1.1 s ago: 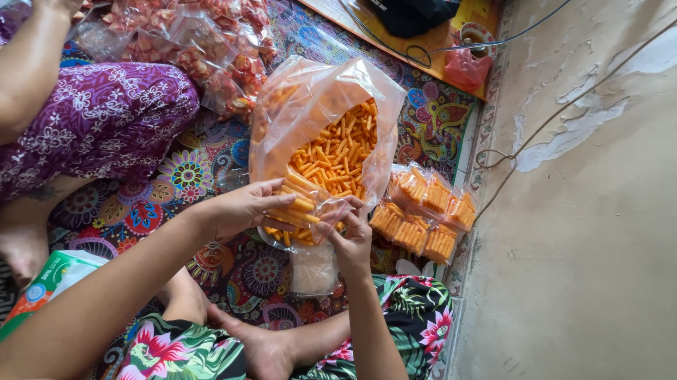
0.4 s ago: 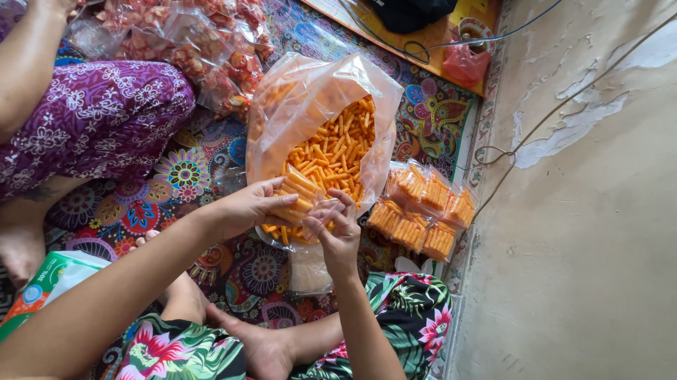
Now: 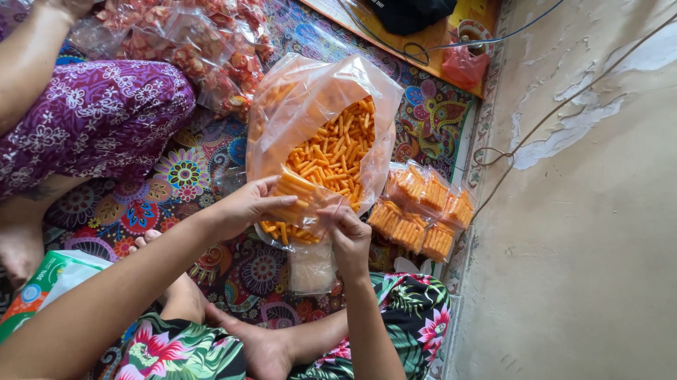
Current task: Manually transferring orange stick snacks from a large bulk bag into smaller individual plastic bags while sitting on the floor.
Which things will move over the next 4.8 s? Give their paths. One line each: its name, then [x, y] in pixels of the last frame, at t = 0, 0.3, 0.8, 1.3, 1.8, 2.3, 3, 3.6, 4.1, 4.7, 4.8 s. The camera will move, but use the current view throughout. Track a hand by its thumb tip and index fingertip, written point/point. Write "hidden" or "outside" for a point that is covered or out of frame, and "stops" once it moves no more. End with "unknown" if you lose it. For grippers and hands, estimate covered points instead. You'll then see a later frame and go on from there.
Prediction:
small clear zip bag of orange sticks: [304, 201] [305, 202] [304, 202] [302, 192] [282, 177] [282, 175] [291, 183] [304, 198] [306, 196] [311, 189] [311, 190]
small bunch of orange snack sticks: hidden hidden hidden hidden hidden [337, 186] [334, 195] [326, 197] stops
left hand: [293, 202]/[300, 186] [298, 210]/[303, 196] [299, 213]/[302, 198] [296, 196]/[298, 183] [273, 178]/[274, 170] [271, 174]/[273, 166] [281, 184]/[285, 174] [296, 195]/[302, 186] [298, 193]/[305, 188] [297, 192]/[303, 184] [299, 191]/[306, 182]
right hand: [324, 226]/[317, 219] [329, 227]/[314, 205] [334, 223]/[319, 200] [341, 210]/[330, 192] [305, 196]/[303, 196] [349, 181]/[350, 172] [343, 194]/[350, 180] [342, 201]/[344, 187] [338, 196]/[340, 189] [340, 204]/[342, 199] [349, 203]/[344, 197]

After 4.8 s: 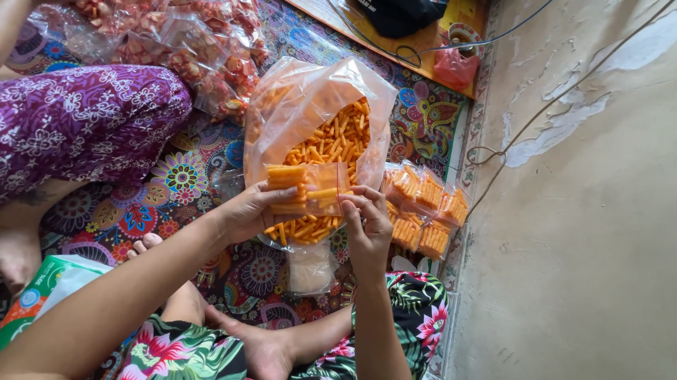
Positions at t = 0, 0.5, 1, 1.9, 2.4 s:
small clear zip bag of orange sticks: [305, 190] [307, 204] [303, 201] [278, 164] [279, 171]
small bunch of orange snack sticks: [322, 195] [321, 212] hidden hidden hidden
left hand: [293, 191]/[300, 182] [298, 203]/[308, 192] [296, 197]/[301, 191] [265, 162]/[273, 156] [267, 172]/[274, 162]
right hand: [342, 202]/[337, 196] [335, 204]/[344, 204] [338, 212]/[317, 204] [310, 201]/[310, 198] [346, 188]/[349, 175]

